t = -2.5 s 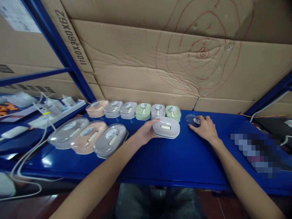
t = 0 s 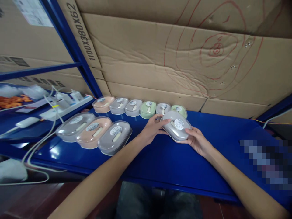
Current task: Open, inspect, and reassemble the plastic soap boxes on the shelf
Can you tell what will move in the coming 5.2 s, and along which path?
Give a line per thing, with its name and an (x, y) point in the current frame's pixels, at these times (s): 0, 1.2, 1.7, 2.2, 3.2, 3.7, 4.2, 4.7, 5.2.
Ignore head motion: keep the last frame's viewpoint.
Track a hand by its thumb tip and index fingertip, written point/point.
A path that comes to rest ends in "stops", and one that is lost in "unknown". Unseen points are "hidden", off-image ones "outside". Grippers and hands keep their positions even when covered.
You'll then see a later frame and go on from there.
grey soap box: (176, 128) (148, 144) (137, 142) stops
clear lid with round sticker: (177, 125) (149, 141) (137, 139) stops
green soap box body: (180, 112) (180, 112) (180, 112) (180, 112) (184, 122) (185, 123) (191, 121) (190, 135) (188, 136)
clear lid with round sticker: (179, 110) (179, 110) (179, 110) (179, 110) (184, 118) (186, 119) (194, 117) (190, 131) (200, 117)
left hand: (172, 119)/(166, 117) (155, 154)/(160, 141) (146, 148)/(147, 137) (145, 150)/(143, 133) (147, 148)/(144, 132) (147, 147)/(144, 132) (188, 135)/(177, 109) (191, 143)/(182, 117) (188, 147)/(180, 115)
right hand: (183, 129)/(179, 127) (186, 123)/(183, 134) (186, 123)/(182, 134) (186, 124)/(183, 134) (179, 129)/(184, 116) (182, 127)/(187, 116) (191, 125)/(193, 112) (189, 142)/(183, 125) (201, 122)/(198, 113)

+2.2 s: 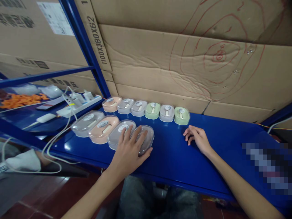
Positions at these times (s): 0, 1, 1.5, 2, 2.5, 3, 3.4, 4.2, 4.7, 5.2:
green soap box body: (182, 117) (186, 123) (188, 124) (195, 123) (194, 135) (192, 137) (192, 136) (196, 128) (195, 124) (207, 116)
clear lid with round sticker: (182, 114) (187, 120) (189, 121) (197, 119) (192, 131) (202, 119) (199, 124) (206, 121) stops
left hand: (149, 148)/(147, 132) (151, 146)/(149, 132) (151, 146)/(148, 131) (190, 135)/(180, 110) (193, 144)/(185, 118) (190, 148)/(183, 117) (189, 149)/(184, 123) (195, 137)/(183, 115) (196, 134)/(185, 116) (194, 133)/(183, 118)
right hand: (188, 125)/(185, 135) (182, 130)/(187, 118) (184, 129)/(190, 118) (194, 126)/(196, 115) (191, 142)/(186, 126) (203, 124)/(200, 116) (199, 132)/(198, 119) (194, 135)/(191, 120) (199, 123)/(189, 121) (221, 114)/(199, 111)

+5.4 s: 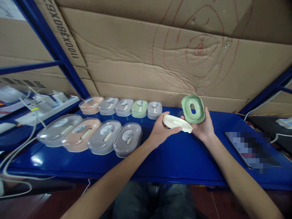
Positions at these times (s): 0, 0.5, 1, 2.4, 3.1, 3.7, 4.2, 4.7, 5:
green soap box body: (193, 109) (181, 117) (177, 121) (177, 121) (178, 122) (177, 124) (178, 124) (179, 125) (178, 122)
clear lid with round sticker: (181, 115) (181, 115) (181, 115) (181, 115) (181, 115) (188, 117) (187, 113) (179, 121) (179, 119)
cream soap box base: (177, 123) (173, 124) (173, 131) (174, 130) hidden hidden hidden hidden hidden
left hand: (182, 128)/(171, 113) (182, 128)/(170, 110) (175, 117)/(172, 113) (174, 120)/(172, 116) (175, 121)/(173, 116) (172, 116)/(172, 117) (165, 112)/(175, 115) (174, 114)/(176, 116) (176, 114)/(174, 115)
right hand: (206, 106)/(186, 107) (185, 121)/(183, 110) (179, 130)/(179, 111) (181, 119)/(181, 117) (180, 120)/(179, 118) (186, 123)/(189, 112) (187, 119)/(188, 107) (177, 131)/(179, 113) (186, 115)/(181, 114)

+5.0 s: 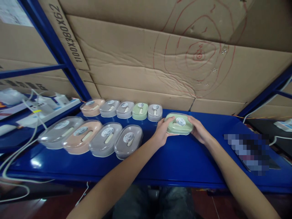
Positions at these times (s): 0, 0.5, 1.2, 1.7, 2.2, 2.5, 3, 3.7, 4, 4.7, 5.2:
grey soap box: (129, 142) (129, 142) (129, 142) (129, 142) (129, 142) (129, 142) (129, 142) (128, 142) (128, 143) (174, 145) (200, 130)
clear lid with round sticker: (129, 139) (129, 139) (129, 139) (129, 139) (129, 139) (129, 139) (129, 139) (128, 139) (128, 140) (174, 142) (200, 127)
green soap box body: (178, 125) (180, 125) (178, 121) (176, 142) (173, 139) (165, 140) (163, 143) (160, 140) (154, 139) (196, 142) (215, 126)
clear lid with round sticker: (179, 122) (180, 122) (178, 118) (176, 139) (173, 135) (165, 137) (163, 140) (160, 137) (155, 137) (196, 140) (216, 123)
grey lidded soap box: (60, 132) (60, 132) (60, 132) (60, 132) (60, 132) (60, 132) (60, 132) (60, 132) (59, 131) (102, 143) (148, 139)
peach lidded soap box: (83, 136) (83, 136) (83, 136) (83, 136) (83, 136) (83, 136) (83, 136) (83, 135) (86, 136) (129, 146) (171, 140)
grey lidded soap box: (105, 139) (105, 139) (105, 139) (105, 139) (105, 139) (105, 139) (105, 139) (107, 139) (109, 139) (153, 145) (186, 133)
left hand: (176, 116)/(174, 118) (180, 117)/(175, 119) (175, 115)/(168, 113) (180, 127)/(175, 128) (185, 156)/(186, 138) (178, 156)/(179, 136) (132, 155)/(131, 130) (97, 139)/(100, 125) (85, 135)/(87, 122) (138, 154)/(129, 134) (181, 149)/(169, 131)
right hand: (186, 118)/(181, 116) (186, 121)/(181, 117) (185, 118)/(182, 119) (189, 114)/(185, 120) (189, 115)/(184, 120) (185, 116)/(183, 122) (158, 158)/(156, 134) (126, 171)/(134, 132) (117, 174)/(128, 132) (172, 160)/(167, 139) (201, 131)/(197, 120)

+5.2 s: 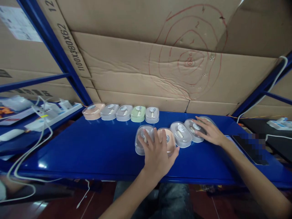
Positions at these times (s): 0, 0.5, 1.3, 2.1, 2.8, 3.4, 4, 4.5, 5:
grey soap box: (194, 130) (201, 122) (210, 121) (209, 121) stops
clear lid with round sticker: (194, 128) (201, 120) (210, 119) stops
green soap box body: (208, 126) (212, 120) (224, 120) (223, 121) (220, 122) stops
clear lid with round sticker: (208, 123) (212, 118) (224, 118) (223, 119) (220, 120) stops
grey lidded soap box: (145, 139) (161, 130) (169, 116) stops
peach lidded soap box: (166, 141) (179, 131) (183, 117) stops
grey lidded soap box: (181, 134) (189, 123) (196, 118) stops
grey soap box body: (152, 116) (152, 116) (152, 116) (152, 116) (152, 115) (157, 130) (159, 126) (153, 126) (141, 118)
clear lid with round sticker: (152, 113) (152, 113) (152, 113) (152, 113) (152, 112) (157, 127) (162, 124) (167, 124) (163, 132)
left hand: (176, 149)/(165, 132) (190, 139)/(177, 124) (187, 122)/(181, 113) (185, 127)/(183, 115) (143, 119)/(146, 114) (148, 118)/(149, 113) (155, 115)/(161, 117) (150, 113)/(155, 118) (134, 105)/(142, 109)
right hand: (195, 131)/(192, 121) (201, 121)/(198, 114) (211, 118)/(209, 114) unknown

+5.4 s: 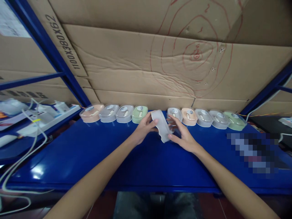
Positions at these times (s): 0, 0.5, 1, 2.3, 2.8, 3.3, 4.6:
grey soap box body: (161, 125) (174, 124) (158, 150) (169, 127) (166, 128) (165, 129) (158, 122)
clear lid with round sticker: (168, 133) (168, 132) (168, 132) (168, 132) hidden hidden (173, 120)
cream soap box base: hidden (150, 119) (137, 112) (151, 119) (159, 124) (158, 117) hidden
left hand: (158, 118)/(159, 113) (145, 107)/(151, 109) (125, 101)/(133, 104) (143, 106)/(150, 104) (160, 118)/(163, 110) (162, 120)/(164, 111) (152, 111)/(154, 110)
right hand: (166, 135)/(167, 115) (173, 131)/(169, 117) (160, 166)/(153, 143) (169, 132)/(171, 116) (165, 133)/(169, 116) (164, 135)/(165, 119) (174, 124)/(173, 112)

